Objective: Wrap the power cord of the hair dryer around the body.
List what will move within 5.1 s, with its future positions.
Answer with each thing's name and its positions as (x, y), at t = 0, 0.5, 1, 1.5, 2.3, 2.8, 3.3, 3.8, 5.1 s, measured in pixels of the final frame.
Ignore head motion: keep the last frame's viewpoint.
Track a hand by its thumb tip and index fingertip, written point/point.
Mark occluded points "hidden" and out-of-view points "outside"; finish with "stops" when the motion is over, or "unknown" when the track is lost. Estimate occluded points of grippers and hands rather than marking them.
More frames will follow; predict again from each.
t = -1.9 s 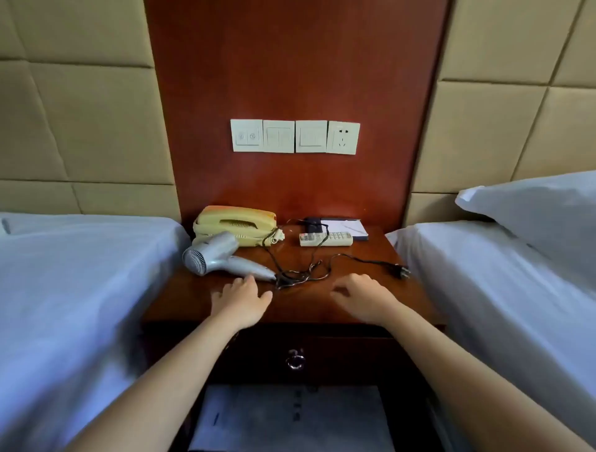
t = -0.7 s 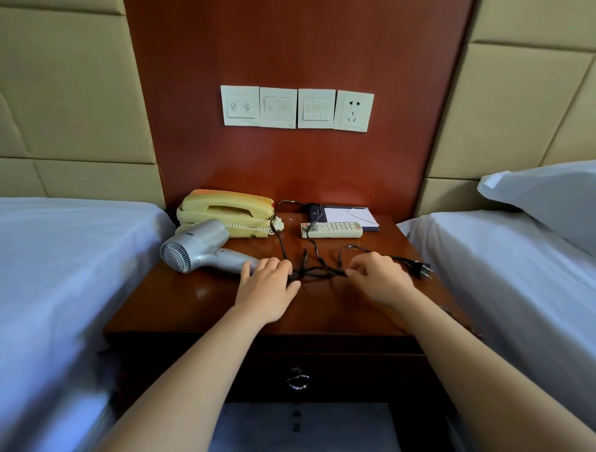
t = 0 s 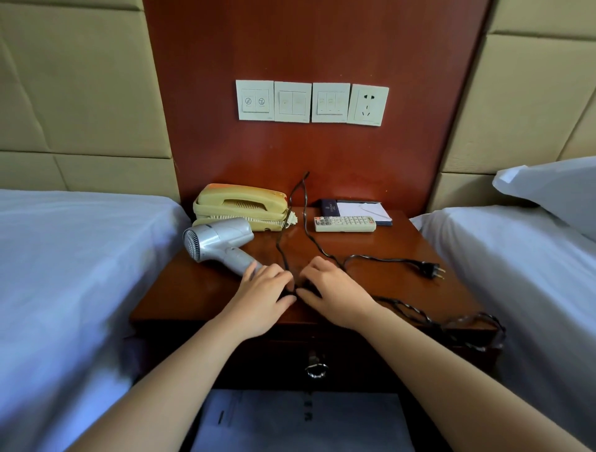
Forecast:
silver hair dryer: (222, 245) (219, 245) (220, 245) (214, 239) (219, 235) (207, 233) (211, 236) (208, 234) (200, 237)
black power cord: (330, 265) (333, 259) (350, 259) (374, 257) (355, 252) (400, 242) (400, 251) (401, 262) (350, 243)
left hand: (296, 290)/(292, 283) (286, 288)/(284, 287) (294, 279)/(285, 278) (303, 241)/(319, 233) (287, 237)/(287, 236) (268, 219)/(271, 221) (291, 232)/(296, 233) (284, 226)/(288, 224) (275, 222)/(276, 223)
right hand: (299, 286)/(298, 276) (341, 252)/(342, 256) (354, 255)/(379, 271) (358, 231)/(370, 256) (355, 255)/(369, 256) (394, 240)/(417, 247) (396, 218)/(383, 211) (418, 204)/(425, 227) (302, 253)/(300, 270)

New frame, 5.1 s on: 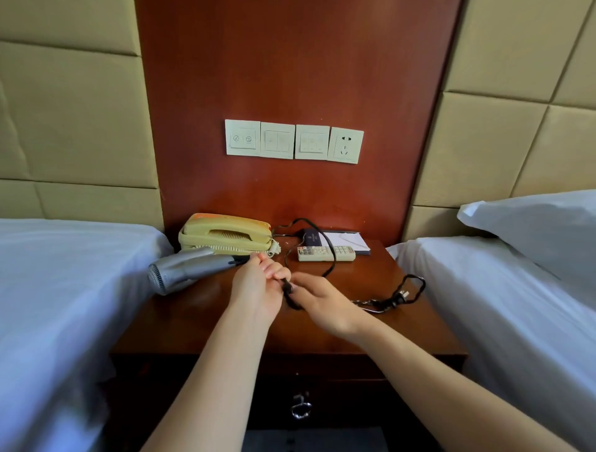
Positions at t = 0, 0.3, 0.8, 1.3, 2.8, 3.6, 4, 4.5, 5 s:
silver hair dryer: (189, 269) (188, 270) (189, 273) (183, 272) (282, 267) (305, 294) (315, 254) (270, 230) (300, 236)
black power cord: (332, 275) (343, 278) (330, 291) (332, 292) (323, 290) (348, 300) (347, 309) (320, 303) (322, 307)
left hand: (261, 254)/(263, 256) (270, 263)/(272, 263) (241, 267)/(241, 265) (208, 261)/(218, 269) (271, 271)/(264, 296) (268, 286)/(255, 315) (269, 260)/(281, 300) (263, 252)/(262, 264) (303, 266)/(285, 272)
right hand: (287, 284)/(285, 301) (297, 292)/(308, 314) (319, 289)/(328, 305) (330, 293)/(342, 311) (288, 245)/(329, 245) (315, 252)/(333, 265) (344, 257)/(351, 273) (313, 280)/(316, 283) (297, 260)/(306, 266)

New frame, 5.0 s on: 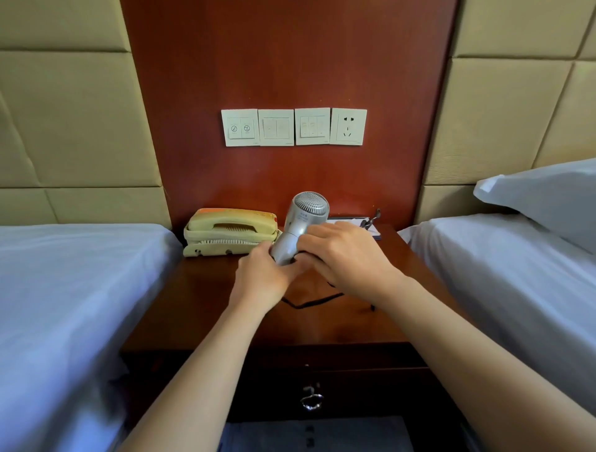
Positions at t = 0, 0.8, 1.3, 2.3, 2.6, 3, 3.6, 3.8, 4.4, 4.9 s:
silver hair dryer: (301, 224) (303, 231) (251, 241) (292, 216) (292, 223) (321, 251) (327, 239) (305, 211) (278, 216) (295, 218)
black power cord: (326, 296) (356, 264) (363, 285) (322, 298) (340, 274) (373, 239) (348, 300) (345, 279) (325, 272) (313, 289)
left hand: (306, 255)/(287, 262) (281, 247)/(271, 270) (228, 251)/(232, 276) (274, 230)/(284, 249) (271, 233)/(273, 257) (285, 250)/(281, 272) (277, 254)/(300, 286) (260, 236)/(286, 264) (273, 245)/(265, 239) (292, 241)/(274, 245)
right hand: (297, 249)/(308, 255) (370, 214)/(385, 241) (417, 243)/(417, 257) (312, 289)/(329, 328) (342, 272)/(373, 288) (355, 228)/(383, 245) (361, 255)/(360, 252) (342, 260)/(336, 256) (323, 248)/(324, 251) (290, 246)/(301, 255)

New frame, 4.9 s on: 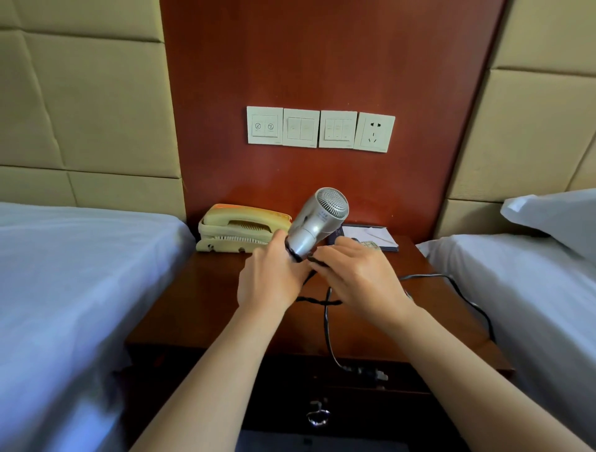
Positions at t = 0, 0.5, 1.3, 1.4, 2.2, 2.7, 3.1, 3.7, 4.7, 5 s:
silver hair dryer: (316, 221) (319, 214) (293, 240) (296, 244) (306, 247) (313, 261) (317, 260) (336, 262) (399, 292) (393, 278)
black power cord: (331, 298) (336, 286) (350, 286) (352, 291) (409, 325) (400, 373) (402, 364) (445, 268) (538, 334) (547, 365)
left hand: (311, 245)/(291, 247) (303, 226)/(296, 245) (279, 242)/(273, 265) (281, 246)/(273, 269) (286, 242)/(287, 261) (293, 252)/(293, 274) (299, 252)/(297, 275) (305, 256)/(307, 275) (357, 275)/(372, 279) (354, 267)/(360, 289)
right hand: (311, 251)/(320, 260) (339, 257)/(333, 241) (362, 281)/(383, 297) (360, 287)/(382, 308) (368, 297)/(402, 318) (359, 355)/(383, 418) (363, 342)/(373, 384) (403, 233)/(448, 245) (474, 299)/(527, 325) (468, 323)/(554, 359)

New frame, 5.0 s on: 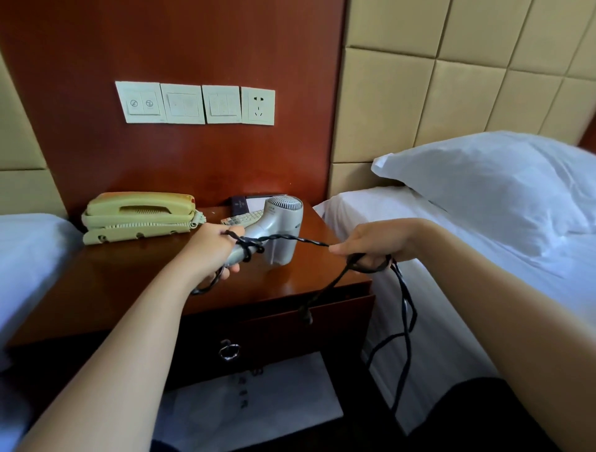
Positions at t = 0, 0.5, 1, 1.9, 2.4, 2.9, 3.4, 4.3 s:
silver hair dryer: (275, 229) (262, 239) (260, 236) (230, 190) (167, 145) (147, 168) (195, 165) (182, 181)
black power cord: (368, 263) (323, 303) (330, 287) (223, 88) (253, 209) (252, 237) (272, 225) (239, 263)
left hand: (241, 226)/(249, 243) (232, 231)/(238, 251) (229, 229)/(234, 249) (179, 194)/(181, 218) (122, 189)/(151, 206) (125, 209)/(146, 220) (166, 205)/(186, 214) (149, 211)/(165, 224)
right hand: (325, 249)/(368, 257) (291, 297)/(307, 318) (297, 278)/(305, 303) (229, 62)/(261, 78) (246, 160)/(258, 173) (258, 262)/(272, 257) (210, 252)/(213, 219) (196, 231)/(215, 250)

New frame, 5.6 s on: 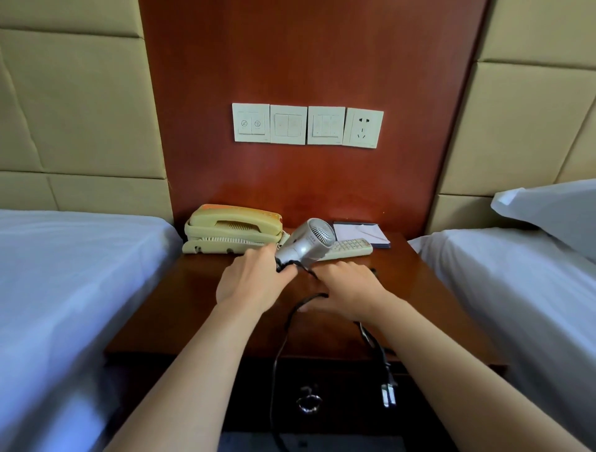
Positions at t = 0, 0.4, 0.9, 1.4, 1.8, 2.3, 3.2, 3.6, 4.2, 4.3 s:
silver hair dryer: (304, 243) (303, 236) (298, 208) (285, 211) (295, 196) (307, 216) (280, 220) (288, 220) (293, 218) (293, 217)
black power cord: (331, 298) (353, 278) (328, 196) (322, 243) (321, 268) (324, 275) (302, 273) (309, 270) (368, 228) (364, 219)
white remote control: (344, 249) (344, 249) (344, 249) (344, 249) (347, 249) (350, 249) (329, 244) (341, 241) stops
left hand: (294, 259)/(276, 261) (290, 244)/(274, 260) (273, 211)/(272, 228) (275, 212)/(267, 234) (278, 211)/(274, 231) (291, 227)/(283, 247) (274, 230)/(263, 250) (280, 229)/(270, 245) (264, 227)/(265, 246) (259, 225)/(260, 245)
right hand: (295, 306)/(305, 270) (305, 254)/(332, 259) (319, 172)/(317, 167) (322, 230)/(306, 197) (305, 245)/(302, 239) (344, 256)/(343, 256) (309, 249)/(303, 252) (322, 245)/(317, 251) (329, 173)/(331, 169) (317, 164)/(325, 158)

